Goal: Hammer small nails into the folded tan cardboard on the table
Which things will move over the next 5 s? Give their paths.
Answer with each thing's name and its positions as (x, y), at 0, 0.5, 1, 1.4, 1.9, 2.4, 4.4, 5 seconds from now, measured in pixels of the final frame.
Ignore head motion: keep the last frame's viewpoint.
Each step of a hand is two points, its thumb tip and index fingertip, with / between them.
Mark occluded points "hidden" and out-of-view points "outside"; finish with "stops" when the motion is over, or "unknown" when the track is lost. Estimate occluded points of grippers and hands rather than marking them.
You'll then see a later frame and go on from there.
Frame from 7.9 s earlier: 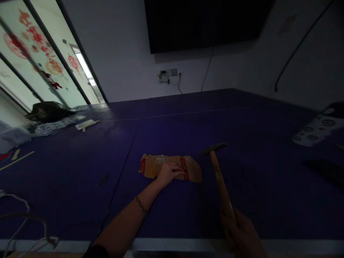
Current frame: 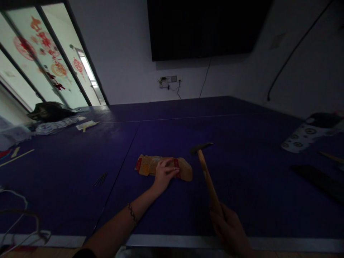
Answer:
small metal nail: (180, 171) hidden hidden hidden hidden (163, 169) (174, 171) (173, 172)
left hand: (178, 171)/(180, 170) (180, 171)/(180, 173) (181, 172)/(181, 173) (181, 172)/(182, 174) (176, 167)/(178, 169) (162, 170)/(162, 169) (175, 173)/(174, 173) (175, 174)/(173, 174)

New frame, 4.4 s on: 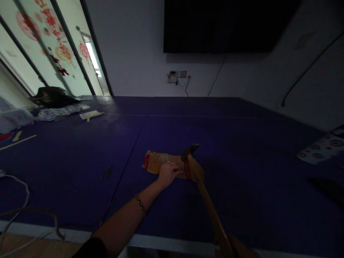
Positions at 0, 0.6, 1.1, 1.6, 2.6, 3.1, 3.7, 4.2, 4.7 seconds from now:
wooden-handled hammer: hidden hidden (222, 177) (218, 176) (216, 172) (215, 173) (214, 174) (211, 176) (211, 176)
small metal nail: hidden hidden hidden hidden hidden hidden (111, 159) (177, 166) (179, 170)
left hand: (183, 173)/(181, 173) (182, 174)/(181, 174) (182, 174)/(181, 173) (183, 174)/(181, 169) (98, 179)/(97, 178) (101, 173)/(102, 176) (116, 162)/(113, 166) (176, 166)/(175, 167) (178, 171)/(178, 170)

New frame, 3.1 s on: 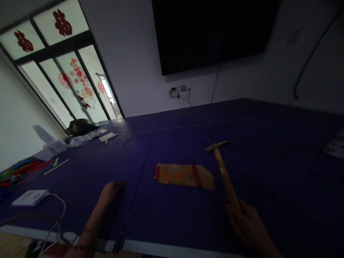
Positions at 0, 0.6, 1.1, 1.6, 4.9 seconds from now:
small metal nail: hidden (126, 173) (187, 176) (191, 180) (191, 180)
left hand: (119, 188)/(120, 191) (130, 175)/(129, 180) (186, 175)/(185, 176) (189, 180)/(189, 179) (191, 182)/(190, 182)

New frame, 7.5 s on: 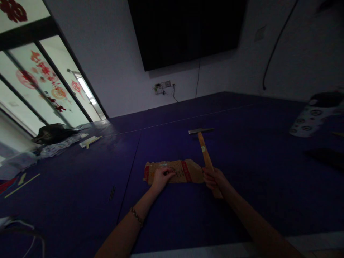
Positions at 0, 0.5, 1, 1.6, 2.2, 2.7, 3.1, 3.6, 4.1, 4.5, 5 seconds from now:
wooden-handled hammer: (207, 159) (208, 159) (206, 160) (206, 160) (203, 178) (194, 198) (193, 197) (197, 186) (204, 154) stops
left hand: (175, 173)/(174, 174) (176, 176)/(176, 176) (177, 177)/(175, 177) (176, 176)/(175, 178) (176, 177)/(175, 178) (176, 177)/(176, 177) (176, 177)/(176, 178) (177, 177)/(176, 177) (177, 178)/(174, 174) (151, 169)/(152, 167) (106, 198)/(107, 198)
right hand: (201, 168)/(208, 173) (203, 169)/(210, 175) (201, 170)/(208, 175) (201, 171)/(207, 175) (202, 198)/(208, 202) (204, 233)/(205, 239) (204, 235)/(206, 241) (203, 226)/(206, 232) (202, 163)/(203, 168) (205, 163)/(207, 169) (204, 165)/(204, 170)

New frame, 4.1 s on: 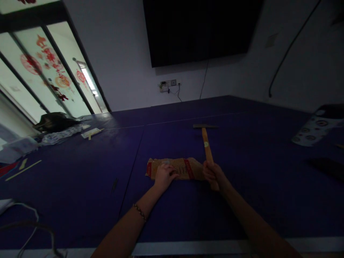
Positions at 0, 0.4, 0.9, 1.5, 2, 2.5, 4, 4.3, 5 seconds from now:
wooden-handled hammer: (209, 154) (213, 154) (211, 155) (210, 156) (208, 157) (209, 158) (205, 159) (204, 162) (203, 161)
small metal nail: hidden hidden hidden hidden (164, 167) (173, 172) (177, 173) stops
left hand: (178, 176)/(176, 172) (154, 165)/(154, 163) (108, 190)/(108, 189) (112, 186)/(109, 193) (164, 168)/(164, 168) (174, 175)/(173, 175) (176, 175)/(176, 175) (176, 171)/(175, 171) (176, 172)/(176, 172)
right hand: (206, 163)/(206, 168) (209, 163)/(209, 169) (208, 164)/(207, 170) (207, 164)/(208, 171) (205, 165)/(207, 172) (206, 165)/(209, 174) (202, 167)/(207, 176) (200, 168)/(205, 177) (199, 168)/(205, 176)

